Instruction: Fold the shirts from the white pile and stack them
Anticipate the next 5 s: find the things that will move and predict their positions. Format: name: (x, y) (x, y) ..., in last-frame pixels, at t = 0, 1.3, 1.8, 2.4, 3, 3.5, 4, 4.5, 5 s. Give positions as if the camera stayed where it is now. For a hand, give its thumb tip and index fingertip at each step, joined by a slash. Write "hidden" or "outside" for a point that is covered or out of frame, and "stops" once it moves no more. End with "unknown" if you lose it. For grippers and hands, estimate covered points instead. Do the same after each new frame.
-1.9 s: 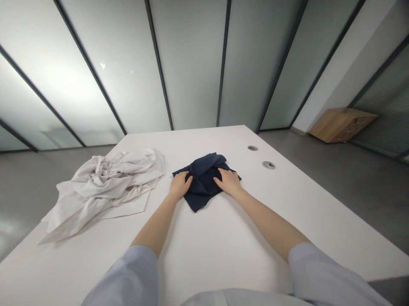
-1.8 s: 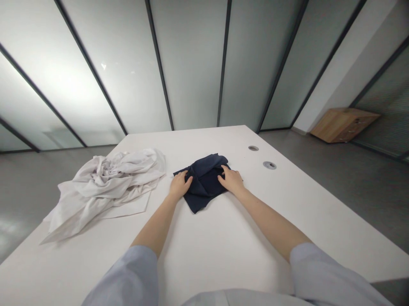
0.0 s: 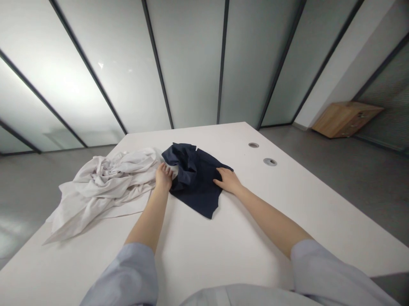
navy blue shirt: (196, 177) (199, 181) (195, 178) (210, 178) (205, 185) (158, 149) (118, 173) (113, 174) (113, 174)
right hand: (214, 180)/(215, 169) (209, 184)/(207, 188) (214, 183)/(212, 175) (234, 166)/(238, 160) (216, 165)/(212, 174) (240, 163)/(239, 168) (238, 165)/(236, 169) (239, 163)/(237, 167) (233, 166)/(230, 168)

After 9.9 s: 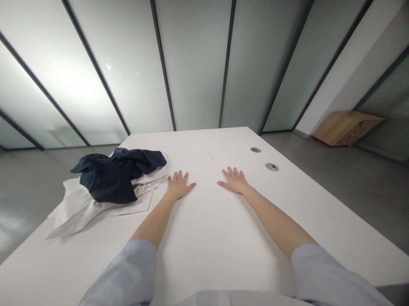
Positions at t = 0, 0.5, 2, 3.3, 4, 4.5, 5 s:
navy blue shirt: (116, 173) (116, 173) (116, 173) (116, 173) (115, 169) (129, 158) (216, 184)

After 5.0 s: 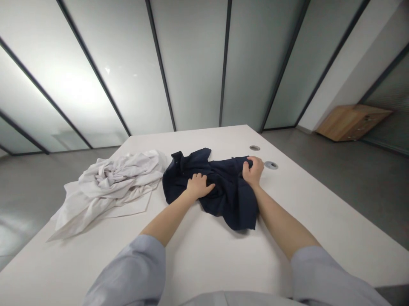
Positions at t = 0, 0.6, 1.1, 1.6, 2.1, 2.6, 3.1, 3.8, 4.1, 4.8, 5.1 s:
navy blue shirt: (214, 184) (215, 183) (214, 195) (209, 187) (205, 183) (203, 184) (204, 186) (203, 180) (202, 181) (205, 191) (206, 188)
left hand: (215, 184)/(208, 179) (201, 176)/(198, 168) (209, 179)/(200, 170) (195, 172)/(189, 169) (191, 180)/(185, 170) (188, 184)/(179, 173) (189, 184)/(181, 172) (189, 177)/(180, 167) unknown
right hand: (247, 162)/(245, 158) (228, 177)/(233, 172) (223, 181)/(220, 174) (227, 176)/(235, 171) (226, 180)/(226, 172) (223, 181)/(231, 172) (222, 183)/(222, 177) (221, 190)/(216, 186) (216, 174)/(213, 171) (227, 182)/(225, 176) (227, 180)/(229, 172)

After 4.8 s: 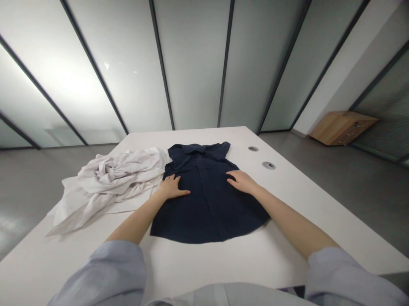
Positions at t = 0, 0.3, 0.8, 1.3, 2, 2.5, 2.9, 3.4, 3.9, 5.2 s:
navy blue shirt: (204, 189) (205, 187) (207, 188) (207, 195) (207, 193) (206, 197) (206, 198) (207, 198) (206, 194) (208, 198)
left hand: (191, 190)/(180, 177) (191, 178)/(183, 170) (191, 179)/(183, 170) (192, 182)/(185, 175) (184, 170)/(177, 164) (186, 175)/(184, 169) (186, 175)/(184, 169) (187, 175)/(184, 168) (191, 172)/(183, 165) (191, 172)/(186, 167)
right hand: (226, 180)/(224, 175) (226, 179)/(228, 171) (244, 172)/(244, 175) (244, 173)/(241, 173) (232, 167)/(230, 166) (234, 163)/(235, 163) (220, 169)/(218, 168) (245, 161)/(247, 157) (225, 172)/(229, 165) (221, 170)/(221, 164)

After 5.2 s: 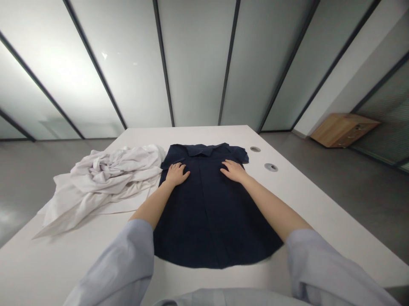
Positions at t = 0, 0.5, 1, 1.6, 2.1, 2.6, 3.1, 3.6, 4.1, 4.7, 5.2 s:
navy blue shirt: (207, 199) (209, 208) (208, 207) (208, 203) (209, 202) (211, 204) (209, 203) (210, 204) (208, 204) (206, 205) (204, 204)
left hand: (190, 171)/(186, 165) (189, 176)/(184, 171) (196, 149)/(194, 149) (205, 176)/(199, 167) stops
right hand: (221, 170)/(222, 164) (223, 178)/(224, 172) (209, 152)/(208, 151) (216, 172)/(217, 165) (241, 158)/(242, 156) (248, 158)/(248, 157) (227, 162)/(224, 155) (223, 165)/(226, 159) (221, 168)/(221, 159) (218, 173)/(218, 168) (218, 173)/(217, 168)

